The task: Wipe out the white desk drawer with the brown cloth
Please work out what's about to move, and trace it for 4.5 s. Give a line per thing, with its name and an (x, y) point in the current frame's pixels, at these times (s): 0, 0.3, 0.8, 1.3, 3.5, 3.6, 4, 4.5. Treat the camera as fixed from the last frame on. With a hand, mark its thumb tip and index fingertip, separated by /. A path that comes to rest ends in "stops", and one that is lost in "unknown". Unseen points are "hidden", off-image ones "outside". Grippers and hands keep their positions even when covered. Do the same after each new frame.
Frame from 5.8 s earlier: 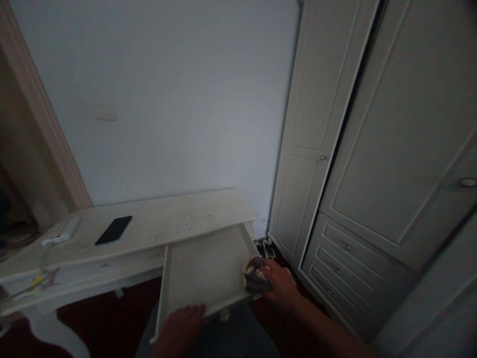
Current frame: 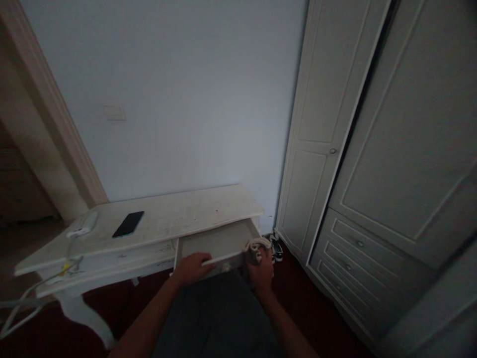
brown patterned cloth: (257, 251) (244, 242) (232, 250) (163, 269) (186, 286) (185, 287) (200, 269) (178, 291)
left hand: (215, 263)/(212, 264) (216, 261)/(212, 265) (176, 274)/(169, 273) (178, 284)/(172, 287) unknown
right hand: (248, 256)/(254, 246) (240, 250)/(242, 238) (228, 248)/(228, 236) (154, 291)/(155, 268) (178, 301)/(178, 300) (180, 301)/(179, 300) (196, 283)/(192, 270) (179, 302)/(176, 298)

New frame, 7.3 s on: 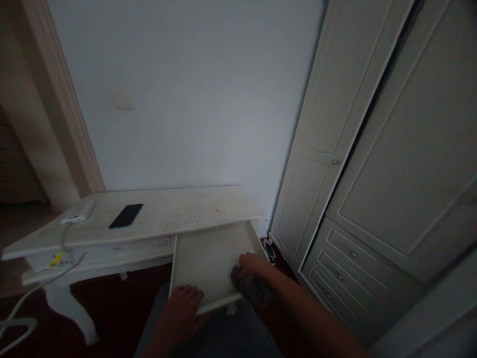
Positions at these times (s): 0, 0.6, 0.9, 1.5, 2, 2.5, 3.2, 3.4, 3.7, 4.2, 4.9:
brown patterned cloth: (249, 284) (218, 255) (212, 273) (225, 247) (208, 250) (192, 255) (191, 277) (194, 289) (214, 292) (243, 274) (215, 250)
left hand: (205, 313)/(205, 299) (206, 313)/(204, 307) (205, 313)/(204, 306) (205, 314)/(205, 306) (205, 315)/(206, 308) (205, 315)/(205, 309) (207, 313)/(209, 301) (204, 313)/(204, 299) (204, 311)/(201, 293) (205, 313)/(202, 308) (202, 317)/(201, 311)
right hand: (242, 282)/(240, 269) (205, 258)/(205, 248) (216, 292)/(204, 273) (220, 239)/(225, 230) (202, 245)/(207, 232) (186, 244)/(189, 232) (183, 277)/(181, 274) (186, 293)/(187, 291) (194, 293)/(197, 291) (244, 275)/(242, 267) (210, 242)/(214, 237)

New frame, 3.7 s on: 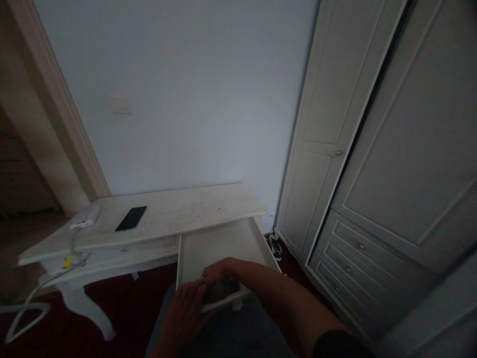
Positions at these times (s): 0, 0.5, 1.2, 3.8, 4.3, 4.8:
brown patterned cloth: (221, 288) (248, 270) (220, 248) hidden (268, 246) (255, 260)
left hand: (211, 307)/(207, 289) (212, 309)/(209, 304) (209, 312)/(209, 307) (207, 312)/(208, 303) stops
right hand: (201, 290)/(204, 287) (249, 270)/(247, 264) (214, 240)/(218, 235) unknown

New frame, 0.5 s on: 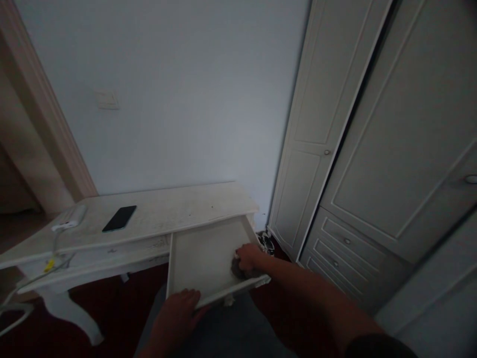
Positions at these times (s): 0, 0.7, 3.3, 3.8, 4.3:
brown patterned cloth: (240, 266) (212, 246) hidden (260, 242) (247, 257)
right hand: (241, 267)/(239, 260) (206, 238)/(211, 233) unknown

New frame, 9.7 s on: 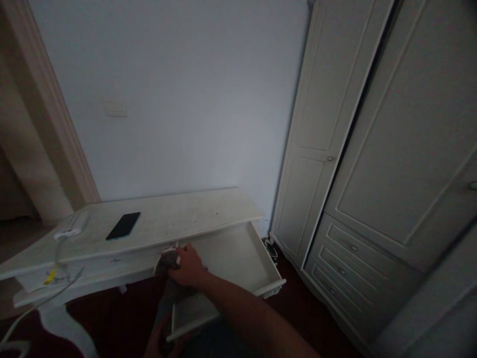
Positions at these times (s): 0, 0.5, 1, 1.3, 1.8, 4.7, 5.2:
brown patterned cloth: (171, 267) (232, 302) (265, 265) (258, 251) hidden (215, 291) (200, 304)
white desk drawer: hidden hidden (218, 274) (220, 272) (220, 272) (224, 265) (225, 265)
right hand: (167, 274)/(173, 250) (231, 331)/(217, 301) (265, 271)/(266, 250) (256, 244)/(257, 232) unknown

